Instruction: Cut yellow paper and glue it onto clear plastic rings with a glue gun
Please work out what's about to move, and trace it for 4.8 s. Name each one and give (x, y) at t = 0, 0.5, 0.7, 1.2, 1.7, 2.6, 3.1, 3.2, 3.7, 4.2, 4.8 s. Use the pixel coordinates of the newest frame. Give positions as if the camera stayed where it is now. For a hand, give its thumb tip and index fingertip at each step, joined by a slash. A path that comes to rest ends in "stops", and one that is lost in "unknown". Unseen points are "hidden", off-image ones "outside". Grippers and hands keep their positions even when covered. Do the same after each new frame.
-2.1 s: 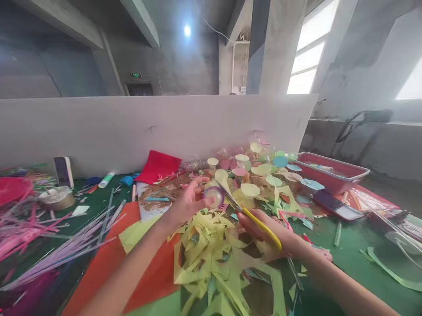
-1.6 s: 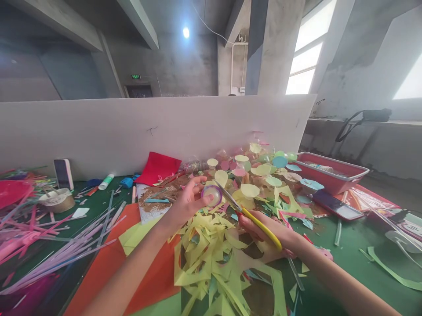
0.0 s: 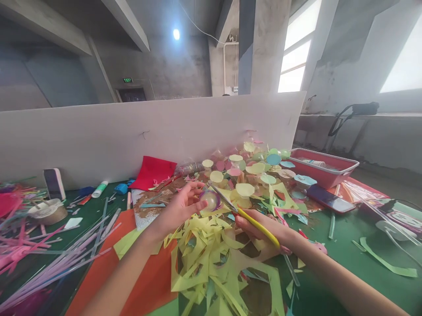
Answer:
scissors with yellow and red handles: (240, 212) (241, 213) (241, 213) (241, 210) (240, 214) (233, 212) (228, 226) (229, 224) hidden hidden (228, 222)
clear plastic cup with purple ring: (211, 199) (208, 200) (207, 200) (204, 200) (207, 202) (197, 189) (212, 201) (215, 203) (225, 216) (226, 217) (208, 204)
left hand: (209, 199)/(205, 187) (206, 198)/(203, 185) (206, 198)/(202, 185) (205, 197)/(201, 184) (210, 201)/(205, 187) (196, 186)/(192, 178) (213, 207)/(209, 194) (216, 210)/(213, 197) (222, 213)/(222, 204) (226, 224)/(221, 205) (208, 206)/(206, 197)
right hand: (233, 225)/(247, 229) (231, 223)/(249, 229) (231, 224)/(249, 228) (234, 221)/(245, 227) (232, 223)/(242, 229) (236, 222)/(237, 221) (232, 225)/(230, 218) (231, 221)/(227, 210) (226, 227)/(219, 204) (231, 223)/(222, 203) (242, 206)/(234, 196)

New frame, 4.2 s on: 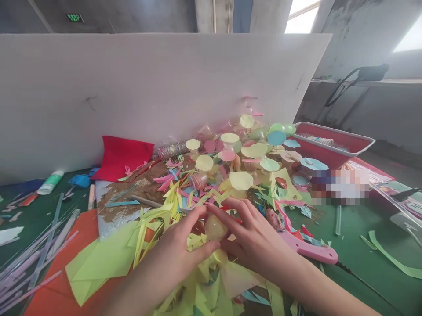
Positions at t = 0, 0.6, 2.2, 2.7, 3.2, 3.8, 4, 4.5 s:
clear plastic cup with purple ring: (216, 226) (191, 208) (212, 263) stops
pink glue gun: (298, 244) (298, 244) hidden hidden (271, 281) (273, 276) stops
left hand: (216, 241)/(209, 207) (190, 214)/(189, 198) (217, 280)/(214, 252) (218, 283)/(214, 252) stops
right hand: (223, 234)/(210, 209) (238, 214)/(228, 200) unknown

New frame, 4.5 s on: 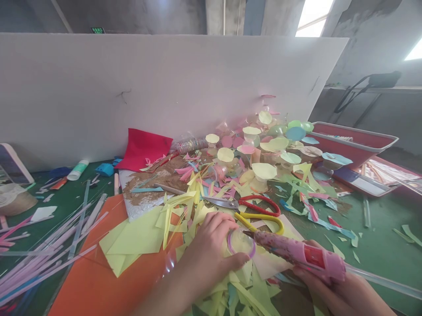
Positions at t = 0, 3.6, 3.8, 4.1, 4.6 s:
pink glue gun: (307, 255) hidden hidden (317, 256) (312, 255)
left hand: (254, 258)/(240, 233) (245, 246)/(236, 225) (246, 247)/(237, 227) (250, 252)/(241, 229) (252, 254)/(242, 231)

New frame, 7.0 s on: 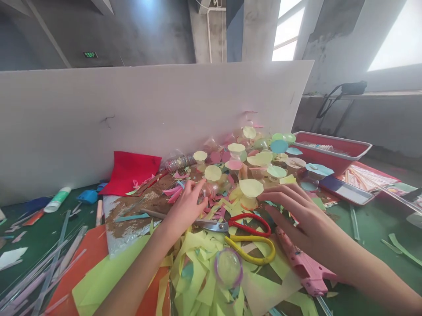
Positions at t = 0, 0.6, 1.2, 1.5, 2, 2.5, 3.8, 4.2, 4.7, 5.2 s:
clear plastic cup with purple ring: (228, 267) (228, 267) (228, 267) (228, 267) (228, 267) (228, 267) (224, 262) (219, 246) stops
clear plastic cup with blue ring: (200, 197) (219, 233) (235, 248) (233, 251) (232, 258) (231, 257) (239, 237) (244, 229) stops
left hand: (206, 196)/(206, 181) (233, 246)/(228, 214) (237, 272)/(237, 218) (223, 265)/(234, 220) (229, 277)/(237, 229) (236, 276)/(230, 226) (230, 274)/(226, 256) (228, 258)/(222, 232) (240, 259)/(229, 227) (241, 257)/(228, 224)
right hand: (271, 211)/(260, 205) (248, 235)/(234, 226) (240, 229)/(233, 231) (238, 233)/(229, 233) (239, 238)/(237, 245) (241, 240)/(231, 239) (247, 230)/(242, 229) (252, 218)/(238, 211) (252, 223)/(241, 219) (252, 223)/(241, 216)

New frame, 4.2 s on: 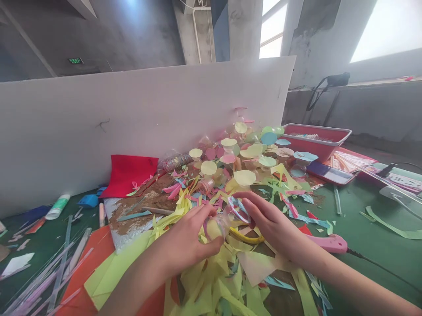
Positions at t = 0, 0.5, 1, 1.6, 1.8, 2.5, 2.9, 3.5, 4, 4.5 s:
clear plastic cup with purple ring: (216, 228) (220, 228) (219, 228) (225, 231) (234, 246) (233, 261) (233, 263) (233, 265) (231, 261) (231, 261)
clear plastic cup with blue ring: (238, 212) (240, 211) (240, 211) (240, 211) (242, 224) (234, 241) stops
left hand: (224, 236)/(219, 217) (234, 234)/(225, 212) (235, 233)/(224, 210) (237, 239)/(228, 220) (240, 255)/(244, 232) (229, 275)/(224, 233) (231, 252)/(224, 230) (232, 253)/(224, 232) (230, 252)/(223, 241) (229, 251)/(218, 248)
right hand: (243, 200)/(233, 198) (242, 203)/(235, 203) (243, 203)/(235, 201) (242, 206)/(234, 201) (239, 210)/(232, 223) (235, 223)/(221, 225) (234, 225)/(227, 230) (231, 233)/(227, 231) (245, 245)/(230, 245) (234, 233)/(227, 244)

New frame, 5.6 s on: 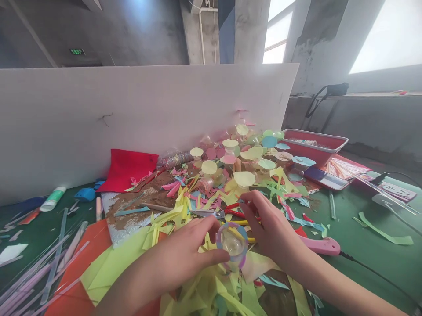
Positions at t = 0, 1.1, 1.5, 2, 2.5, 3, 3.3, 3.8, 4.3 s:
clear plastic cup with purple ring: (233, 253) (235, 254) (235, 258) (235, 260) (234, 260) (233, 260) (234, 256) (222, 245) (222, 245)
left hand: (230, 251)/(222, 238) (239, 257)/(233, 228) (239, 254)/(234, 229) (236, 252)/(233, 227) (237, 252)/(231, 225) (231, 275)/(228, 239) (228, 269)/(233, 252) (224, 258)/(226, 237) (226, 257)/(228, 232)
right hand: (245, 207)/(241, 208) (250, 237)/(254, 238) (252, 235)/(255, 240) (251, 230)/(251, 240) (242, 229)/(238, 228) (238, 219)/(232, 224) (242, 217)/(237, 225) (238, 231)/(223, 207) (241, 221)/(224, 217)

